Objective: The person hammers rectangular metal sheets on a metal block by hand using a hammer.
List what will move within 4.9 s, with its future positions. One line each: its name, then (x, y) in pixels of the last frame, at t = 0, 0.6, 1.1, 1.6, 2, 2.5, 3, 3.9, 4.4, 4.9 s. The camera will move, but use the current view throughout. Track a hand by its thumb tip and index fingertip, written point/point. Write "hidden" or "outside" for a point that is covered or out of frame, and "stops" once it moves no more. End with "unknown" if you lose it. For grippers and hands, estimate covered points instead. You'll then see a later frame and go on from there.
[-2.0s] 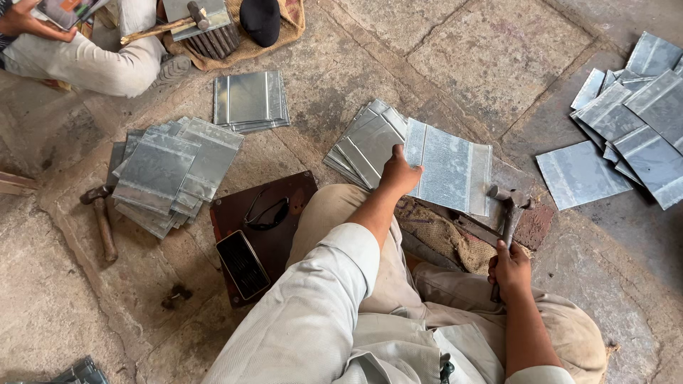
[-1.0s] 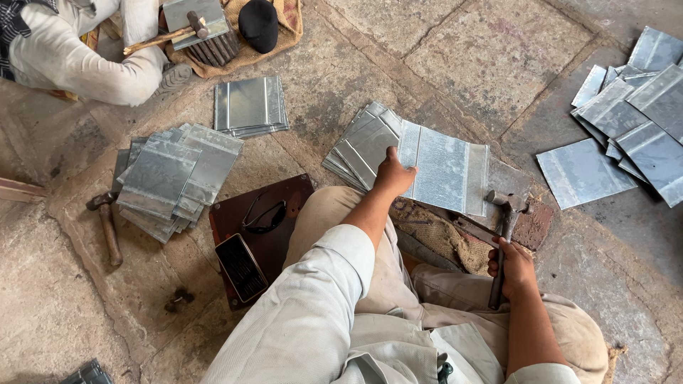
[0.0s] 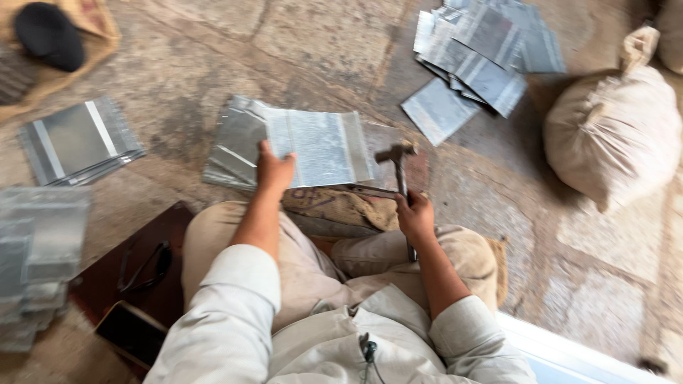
creased rectangular metal sheet: (318, 148) (320, 151) (317, 151) (329, 146) stops
dark-handled hammer: (403, 190) (389, 181) (387, 181) (395, 184) (400, 183) (400, 184) (405, 192) stops
left hand: (290, 157)/(274, 147) (292, 155)/(276, 142) (289, 155)/(272, 143) (299, 151)/(276, 138) (299, 147)/(278, 134) (298, 150)/(277, 137) (298, 150)/(276, 138) (300, 147)/(276, 134) (297, 151)/(274, 139) (297, 151)/(273, 141)
right hand: (395, 193)/(397, 195) (388, 186)/(393, 181) (385, 190)/(390, 184) (392, 196)/(396, 197) (395, 192)/(401, 197) (396, 191)/(401, 195) (400, 190)/(400, 203) (397, 192)/(402, 201) (398, 188)/(395, 196) (395, 188)/(394, 197)

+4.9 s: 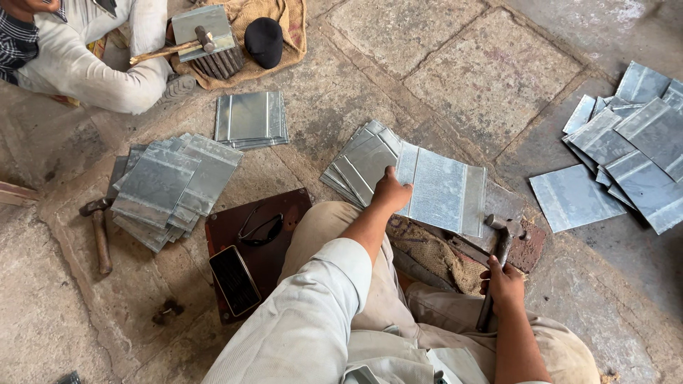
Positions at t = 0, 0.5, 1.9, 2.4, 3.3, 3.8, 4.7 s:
creased rectangular metal sheet: (440, 189) (440, 188) (426, 185) (436, 186) (440, 185) (421, 188) (419, 187)
dark-handled hammer: (498, 262) (499, 262) (499, 246) (497, 257) (501, 256) (492, 256) (478, 256)
left hand: (410, 186)/(391, 170) (409, 185)/(390, 168) (399, 178)/(391, 168) (406, 179)/(391, 163) (407, 178)/(390, 163) (397, 182)/(385, 171) (392, 179)/(385, 168)
right hand: (492, 257)/(486, 265) (490, 257)/(487, 266) (491, 260)/(509, 246) (488, 268)/(494, 265) (490, 261)/(494, 262) (484, 265)/(494, 260) (475, 261)/(487, 251)

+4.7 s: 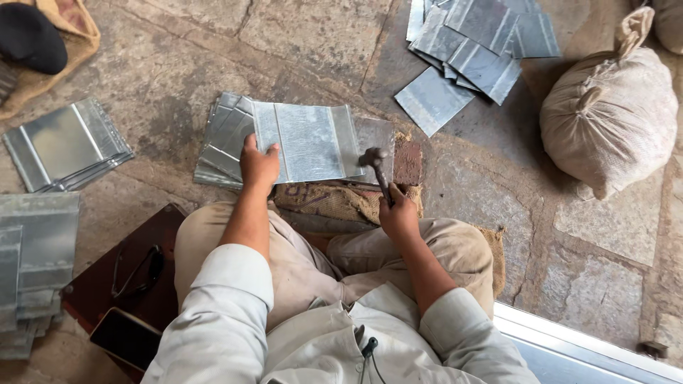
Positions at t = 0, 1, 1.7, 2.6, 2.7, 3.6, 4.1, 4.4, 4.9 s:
creased rectangular metal sheet: (306, 142) (318, 148) (358, 159) (352, 156) (354, 150) (354, 155) (353, 155) (345, 150) (339, 146)
dark-handled hammer: (384, 188) (390, 149) (414, 168) (420, 202) (421, 200) (424, 202) (428, 204) stops
left hand: (276, 144)/(263, 135) (284, 148)/(273, 135) (318, 174)/(305, 154) (318, 156)/(318, 157) (323, 146)/(323, 147) (303, 173)/(297, 141) (332, 184)/(295, 161) (318, 180)/(295, 151) (312, 149)/(283, 152)
right hand: (383, 193)/(390, 179) (386, 164)/(394, 146) (406, 180)/(414, 162) (415, 194)/(417, 196) (415, 194)/(417, 196) (417, 196)/(420, 198) (420, 197)/(422, 199) (423, 199)/(424, 202) (423, 200)/(422, 205)

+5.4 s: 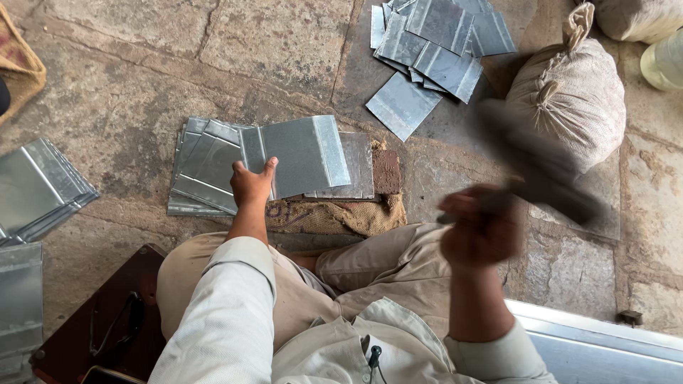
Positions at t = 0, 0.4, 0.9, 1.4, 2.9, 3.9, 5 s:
dark-handled hammer: (510, 187) (361, 203) (403, 206) (444, 194) (349, 204) (492, 177) (386, 157)
right hand: (471, 200)/(481, 189) (361, 213)/(365, 198) (384, 209)/(385, 197) (419, 207)/(423, 197) (357, 209)/(358, 200) (448, 196)/(454, 181) (391, 185)/(397, 166)

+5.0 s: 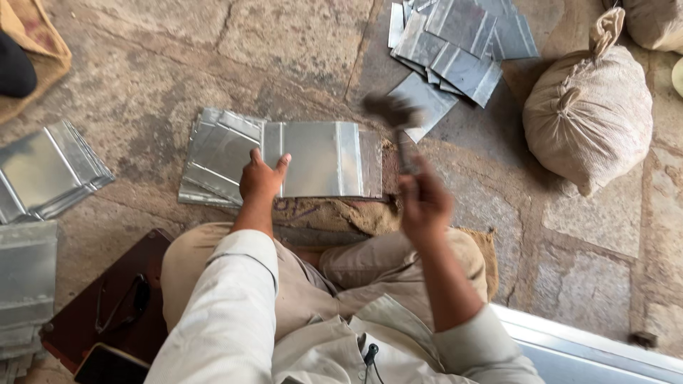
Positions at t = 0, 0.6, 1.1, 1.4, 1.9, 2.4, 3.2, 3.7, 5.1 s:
dark-handled hammer: (404, 153) (378, 174) (379, 186) (453, 136) (380, 181) (424, 189) (371, 176) (432, 189) (366, 177)
right hand: (408, 180)/(415, 162) (383, 189)/(379, 192) (380, 196)/(380, 188) (449, 167)/(446, 152) (379, 196)/(381, 191) (412, 199)/(410, 184) (375, 193)/(379, 183) (423, 194)/(417, 193) (366, 192)/(365, 194)

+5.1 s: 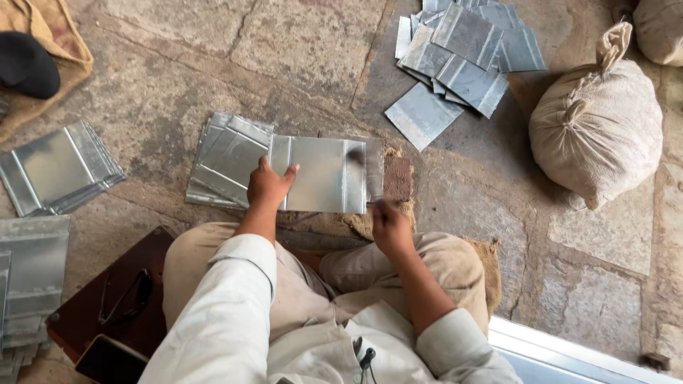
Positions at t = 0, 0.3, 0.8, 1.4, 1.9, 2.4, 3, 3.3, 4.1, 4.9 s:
dark-handled hammer: (372, 187) (474, 123) (388, 169) (371, 181) (446, 182) (544, 137) (471, 114) (377, 178) (383, 163) (412, 121)
left hand: (298, 167)/(266, 161) (298, 167)/(265, 158) (297, 166)/(264, 159) (297, 167)/(265, 159) (298, 170)/(268, 163) (296, 167)/(268, 163) (297, 165)/(267, 161) (298, 167)/(267, 163) (299, 166)/(264, 152) (297, 165)/(265, 148)
right hand: (373, 202)/(372, 204) (458, 162)/(462, 151) (387, 188)/(390, 186) (373, 196)/(372, 202) (425, 192)/(414, 197) (495, 168)/(504, 147) (449, 163)/(445, 150) (377, 188)/(376, 184) (385, 183)/(389, 172) (411, 156)/(420, 140)

